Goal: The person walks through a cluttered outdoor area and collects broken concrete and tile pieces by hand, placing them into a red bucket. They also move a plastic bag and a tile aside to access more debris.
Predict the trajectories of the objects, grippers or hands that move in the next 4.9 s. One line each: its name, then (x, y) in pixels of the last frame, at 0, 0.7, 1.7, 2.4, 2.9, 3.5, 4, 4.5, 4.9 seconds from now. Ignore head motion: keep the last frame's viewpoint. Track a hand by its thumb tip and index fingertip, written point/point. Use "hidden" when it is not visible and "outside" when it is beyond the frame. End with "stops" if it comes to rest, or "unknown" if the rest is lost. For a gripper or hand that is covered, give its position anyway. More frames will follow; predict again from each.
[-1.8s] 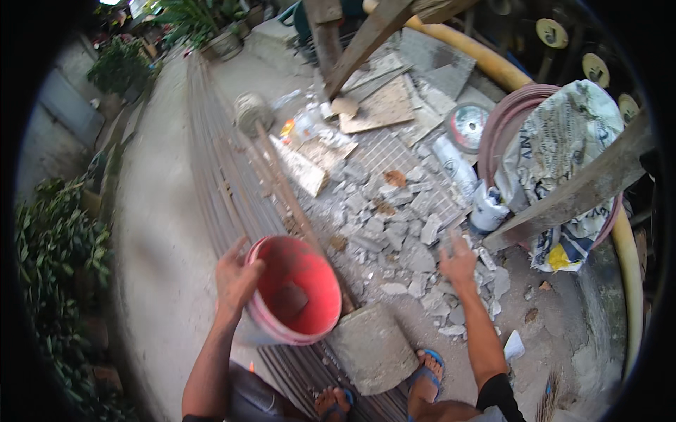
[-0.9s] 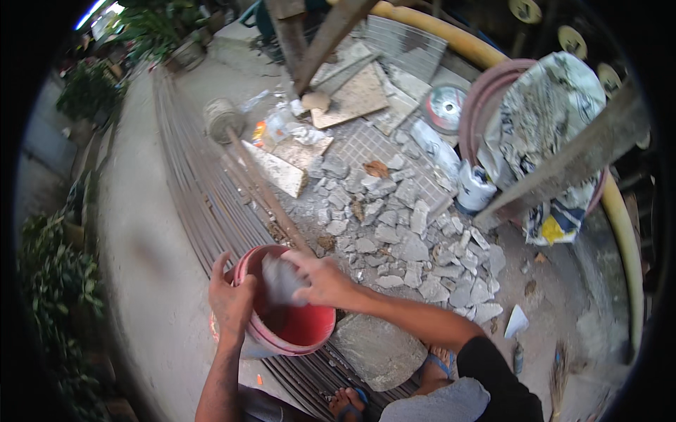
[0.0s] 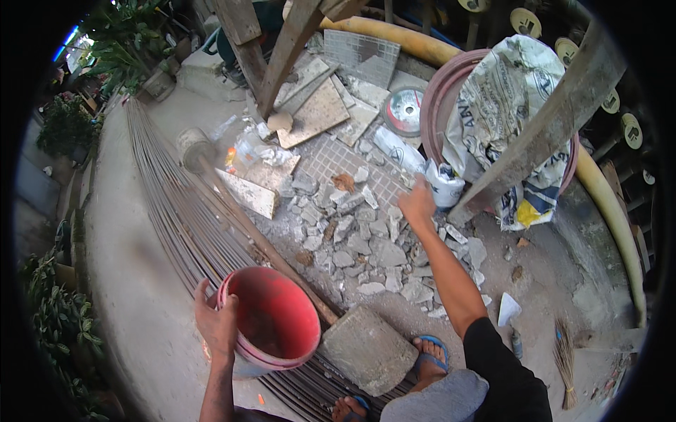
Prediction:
red plastic bucket: (268, 320) (252, 319) (257, 321) (249, 318) (250, 318) (257, 321) (259, 319) (256, 312) (257, 314)
metal trowel: (510, 318) (510, 318) (510, 318) (507, 329) (505, 334) (466, 284) (351, 288) (480, 302) (436, 269)
left hand: (229, 299)/(205, 281) (212, 288)/(190, 271) (226, 296)/(198, 277) (212, 300)/(188, 276) (213, 304)/(189, 277) (220, 308)/(192, 279) (224, 308)/(191, 275) (218, 299)/(192, 270) (218, 300)/(192, 272)
right hand: (396, 194)/(413, 181) (492, 302)/(514, 288) (463, 300)/(483, 281) (487, 311)/(494, 298) (501, 366)/(503, 366) (470, 323)/(473, 312) (390, 321)/(381, 303) (498, 329)/(496, 318) (446, 283)/(446, 279)

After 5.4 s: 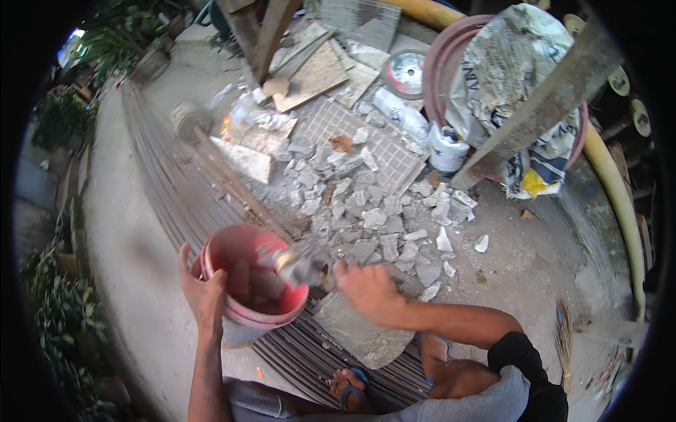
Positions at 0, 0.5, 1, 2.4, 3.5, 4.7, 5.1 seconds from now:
metal trowel: (304, 268) (492, 225) (469, 205) (430, 254) (333, 204) (441, 246) (438, 246)
right hand: (356, 281)/(347, 265) (502, 264)/(506, 258) (476, 244)/(478, 236) (441, 271)/(432, 264) (367, 219)/(361, 208) (461, 272)/(465, 252) (395, 161)/(403, 160)

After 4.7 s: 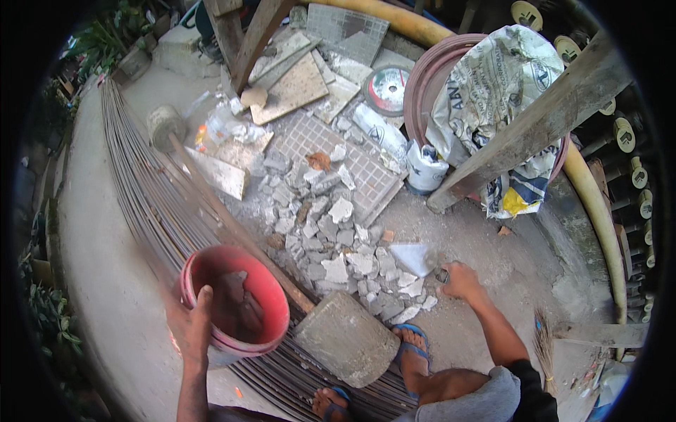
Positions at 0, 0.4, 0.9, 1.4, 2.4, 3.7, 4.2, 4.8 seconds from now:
red plastic bucket: (235, 304) (234, 302) (233, 301) (232, 299) (250, 291) (238, 294) (249, 286) (262, 276)
white printed cement sack: (502, 116) (502, 116) (502, 116) (502, 116) (502, 116) (593, 264) (535, 331) (607, 388)
large pink plastic lid: (429, 90) (429, 90) (429, 90) (429, 90) (429, 90) (561, 219) (558, 345) (558, 345)
stack of grid-backed tiles: (340, 165) (340, 165) (328, 175) (340, 172) stops
left hand: (203, 291)/(166, 271) (203, 290)/(164, 271) (204, 291)/(164, 271) (199, 285)/(161, 268) (212, 284)/(169, 269) (207, 287)/(161, 266) (216, 282)/(176, 255) (214, 274)/(169, 247)
right hand: (440, 288)/(444, 269) (374, 179)/(382, 177) (357, 199)/(370, 188) (382, 186)/(397, 176) (400, 202)/(418, 197) (609, 310)/(616, 299) (523, 360)/(527, 366) unknown

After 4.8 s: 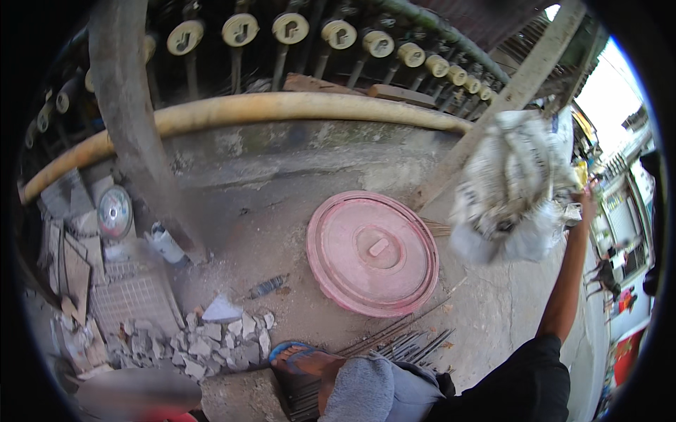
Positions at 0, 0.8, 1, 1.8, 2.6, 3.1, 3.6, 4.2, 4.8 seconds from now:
red plastic bucket: (169, 416) hidden hidden outside outside outside (163, 411) outside outside
white printed cement sack: (509, 190) (452, 208) stops
large pink plastic lid: (373, 253) (378, 249) (416, 160) (416, 144) (392, 144) stops
small white and blue bag: (166, 243) (166, 243) (166, 243) (166, 243) (149, 247) (342, 201) (443, 245) hidden hidden
right hand: (573, 187)/(577, 179) (432, 261)/(442, 252) (480, 171)/(490, 148) (446, 118)/(457, 102) (168, 271)/(148, 251) (342, 216)/(342, 186) (446, 229)/(457, 218) (148, 260)/(150, 235) (157, 270)/(166, 268)

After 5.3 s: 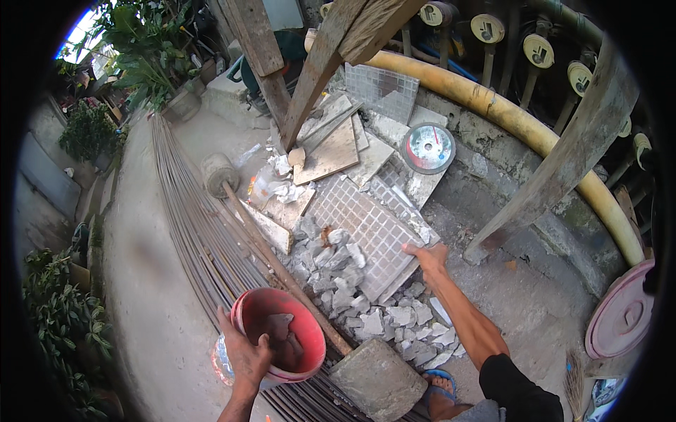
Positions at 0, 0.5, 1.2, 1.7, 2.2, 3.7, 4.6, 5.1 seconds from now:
stack of grid-backed tiles: (370, 234) (406, 267) (494, 310) (465, 319) (463, 326) (566, 371) (555, 252) (534, 253)
white plastic wrapper: (404, 197) (445, 235) (513, 308) (396, 256) stops
left hand: (262, 338)/(219, 309) (260, 335)/(214, 308) (384, 305)/(417, 308) (419, 309)/(442, 292) (428, 310)/(447, 298) (535, 407)/(545, 417) (547, 270)/(549, 273) (539, 285)/(525, 299)
right hand: (405, 248)/(413, 239) (479, 275)/(482, 255) (551, 348)/(570, 306) (530, 377)/(563, 326) (513, 396)/(553, 332) unknown

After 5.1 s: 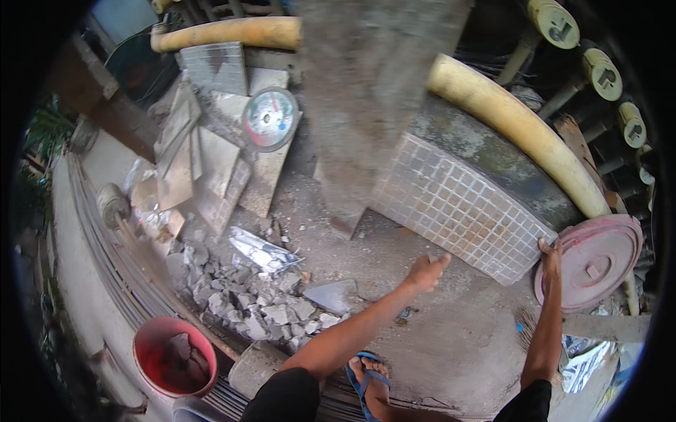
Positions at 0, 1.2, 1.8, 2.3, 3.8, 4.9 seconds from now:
red plastic bucket: (174, 358) (170, 361) (163, 361) (172, 363) outside outside
stack of grid-backed tiles: (444, 206) (415, 209) stops
white plastic wrapper: (263, 251) (263, 251) (247, 253) (151, 347) outside outside
left hand: (449, 252)/(439, 264) (142, 370)/(126, 350) (142, 373)/(123, 351) (147, 371)/(125, 348) (193, 415)/(184, 405) (259, 404)/(239, 390)
right hand: (542, 240)/(547, 227) (375, 316)/(381, 300) (286, 261)/(279, 245) (226, 337)/(209, 316) (259, 361)/(254, 339) (235, 374)/(225, 367)

